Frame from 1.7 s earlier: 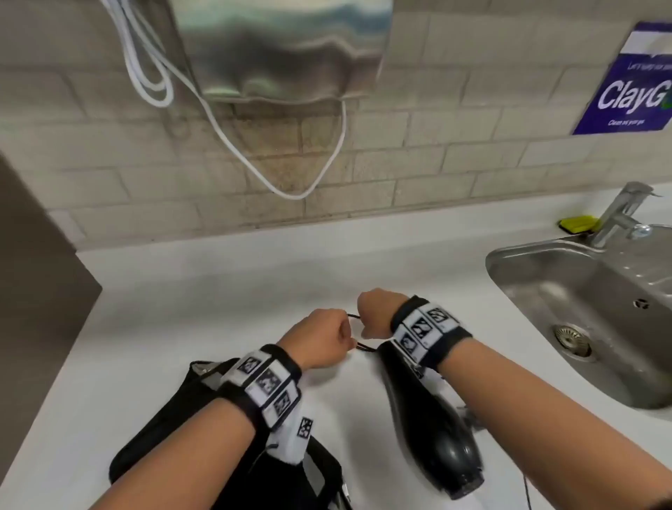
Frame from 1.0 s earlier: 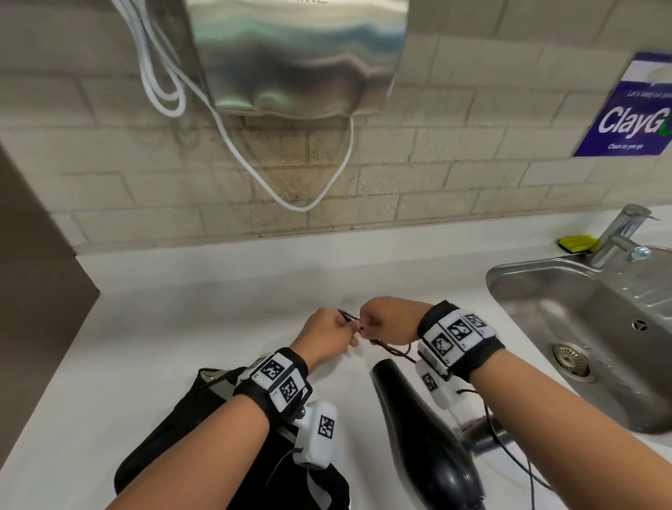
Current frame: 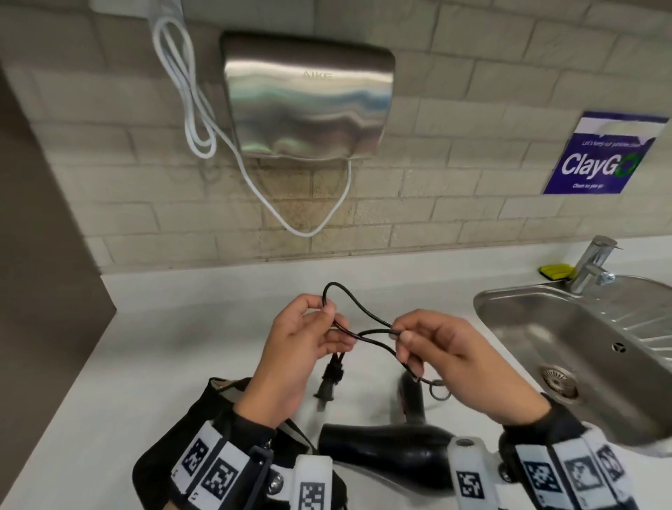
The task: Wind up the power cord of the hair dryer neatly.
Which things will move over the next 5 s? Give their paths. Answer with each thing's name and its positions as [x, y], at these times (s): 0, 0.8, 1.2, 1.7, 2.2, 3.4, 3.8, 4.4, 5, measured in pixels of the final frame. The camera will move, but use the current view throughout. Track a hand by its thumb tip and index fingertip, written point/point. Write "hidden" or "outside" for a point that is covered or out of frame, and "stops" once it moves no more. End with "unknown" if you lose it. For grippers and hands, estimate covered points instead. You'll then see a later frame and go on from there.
black hair dryer: [404, 450] [404, 450] [404, 450] [404, 450] [404, 450] [416, 480] [405, 481] [369, 465] [354, 463]
black power cord with plug: [362, 331] [357, 330] [363, 327] [389, 321] [391, 302] [444, 211] [449, 240] [390, 294] [330, 306]
left hand: [328, 306]/[335, 310] [289, 289]/[298, 287] [296, 275]/[304, 277] [358, 266]/[363, 271] [383, 271]/[379, 267] [494, 426]/[502, 349] [446, 359]/[451, 362] [359, 304]/[373, 326] [297, 300]/[310, 325]
right hand: [404, 333]/[395, 340] [451, 389]/[445, 387] [457, 388]/[447, 389] [414, 397]/[423, 403] [410, 308]/[399, 320] [441, 154]/[432, 175] [496, 150]/[490, 174] [380, 311]/[374, 305] [354, 320]/[341, 316]

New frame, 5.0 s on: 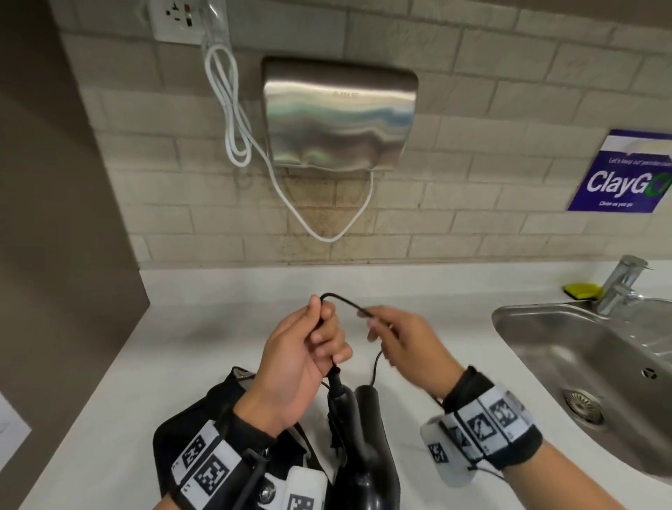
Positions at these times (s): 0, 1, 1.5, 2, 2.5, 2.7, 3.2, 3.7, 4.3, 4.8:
black hair dryer: [364, 457] [352, 457] [355, 452] [349, 455] [350, 448] [351, 448] [350, 450] [352, 460] [346, 457] [344, 459]
black power cord with plug: [349, 304] [362, 334] [347, 344] [335, 325] [335, 320] [327, 320] [323, 337] [321, 356] [339, 337] [340, 342]
left hand: [319, 295]/[329, 318] [344, 325]/[362, 342] [332, 329]/[357, 346] [326, 324]/[342, 358] [317, 320]/[334, 341] [291, 318]/[320, 317] [283, 319]/[311, 313] [301, 323]/[326, 309] [334, 343]/[363, 336] [324, 345]/[341, 365]
right hand: [370, 320]/[358, 316] [358, 348]/[358, 341] [362, 342]/[356, 343] [348, 313]/[333, 313] [348, 318]/[338, 330] [354, 363]/[356, 353] [410, 415]/[376, 416] [383, 435]/[349, 435] [360, 319]/[351, 328] [343, 346]/[325, 333]

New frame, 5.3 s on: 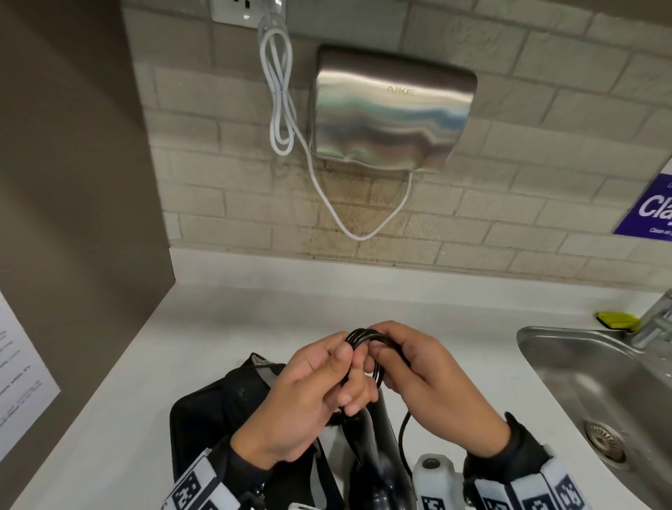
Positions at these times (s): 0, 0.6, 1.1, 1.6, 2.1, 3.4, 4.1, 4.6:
black hair dryer: [378, 468] [363, 453] [377, 473] [379, 467] [379, 467] [384, 463] [410, 472] [401, 472]
black power cord with plug: [368, 345] [344, 337] [365, 344] [376, 352] [383, 364] [383, 373] [413, 384] [391, 366]
left hand: [352, 343]/[364, 369] [313, 328]/[336, 336] [362, 338]/[377, 363] [367, 345]/[385, 372] [372, 348]/[381, 383] [376, 345]/[364, 382] [396, 376]/[407, 389] [382, 354]/[397, 370]
right hand: [374, 345]/[358, 352] [373, 442]/[372, 430] [380, 425]/[364, 420] [399, 348]/[388, 349] [392, 367]/[366, 350] [401, 356]/[405, 385] [429, 354]/[431, 354] [390, 383]/[394, 370]

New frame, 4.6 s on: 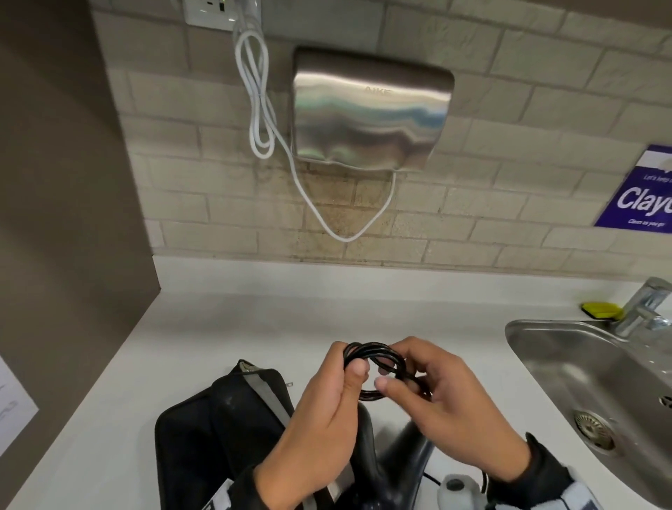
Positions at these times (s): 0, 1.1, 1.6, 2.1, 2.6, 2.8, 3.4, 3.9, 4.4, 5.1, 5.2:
black hair dryer: [386, 475] [381, 473] [375, 467] [363, 467] [362, 467] [368, 466] [373, 437] [360, 439] [367, 445] stops
black power cord with plug: [375, 368] [375, 352] [385, 347] [369, 337] [377, 343] [390, 350] [378, 338] [369, 341] [377, 340] [380, 344] [383, 345]
left hand: [364, 357]/[381, 372] [355, 331]/[376, 346] [369, 329]/[384, 338] [358, 321]/[371, 332] [369, 324]/[377, 337] [382, 331]/[388, 346] [368, 325]/[375, 338] [359, 328]/[367, 341] [365, 328]/[374, 340] [367, 332]/[376, 353] [369, 332]/[378, 354]
right hand: [374, 386]/[378, 372] [471, 373]/[475, 390] [401, 369]/[411, 339] [371, 349]/[365, 354] [378, 393]/[381, 387] [403, 391]/[422, 409] [413, 398]/[440, 422] [424, 455]/[431, 441] [414, 381]/[390, 387] [495, 343]/[526, 355] [521, 316]/[558, 344]

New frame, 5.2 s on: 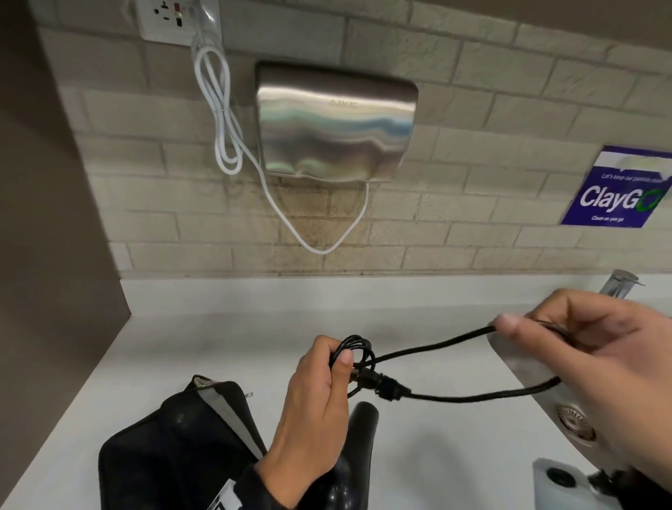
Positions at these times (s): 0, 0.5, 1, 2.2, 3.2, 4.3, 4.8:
black power cord with plug: [359, 366] [338, 364] [343, 364] [354, 376] [354, 367] [359, 368] [360, 365]
left hand: [346, 351]/[356, 374] [329, 350]/[332, 376] [341, 350]/[341, 372] [348, 366]/[353, 375] [340, 341]/[347, 377] [350, 352]/[355, 374] [346, 344]/[352, 357]
right hand: [492, 330]/[530, 354] [448, 388]/[437, 384] [362, 394]/[364, 395] [357, 379]/[356, 382] [354, 382]/[351, 385] [438, 488]/[475, 479] [411, 447]/[409, 419]

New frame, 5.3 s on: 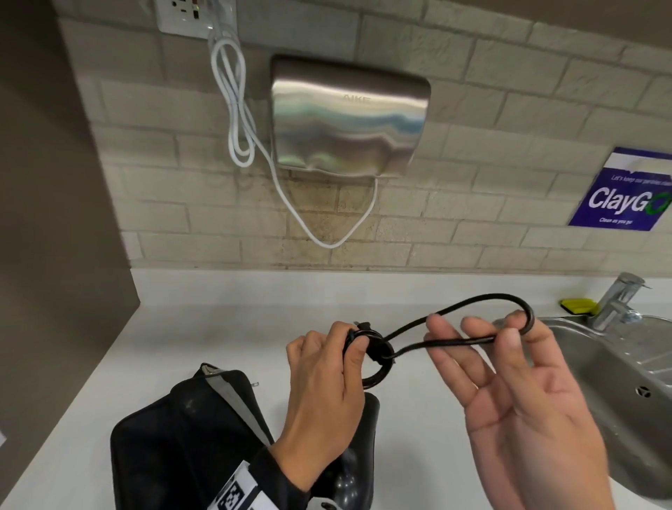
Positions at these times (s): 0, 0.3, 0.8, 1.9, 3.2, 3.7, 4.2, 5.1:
black hair dryer: [351, 471] [352, 471] [345, 471] [361, 465] [369, 451] [371, 452] [379, 454] [379, 439]
black power cord with plug: [373, 355] [368, 352] [360, 350] [383, 380] [370, 369] [372, 363] [379, 363] [381, 355]
left hand: [358, 340]/[368, 345] [352, 340]/[365, 348] [344, 333]/[354, 350] [375, 364]/[385, 378] [374, 349]/[382, 360] [368, 335]/[376, 371] [374, 333]/[381, 358] [381, 329]/[389, 342]
right hand: [512, 333]/[511, 330] [447, 331]/[451, 330] [452, 286]/[443, 288] [386, 328]/[381, 340] [383, 373]/[374, 381] [380, 375]/[375, 369] [412, 420]/[415, 424] [398, 473]/[409, 441]

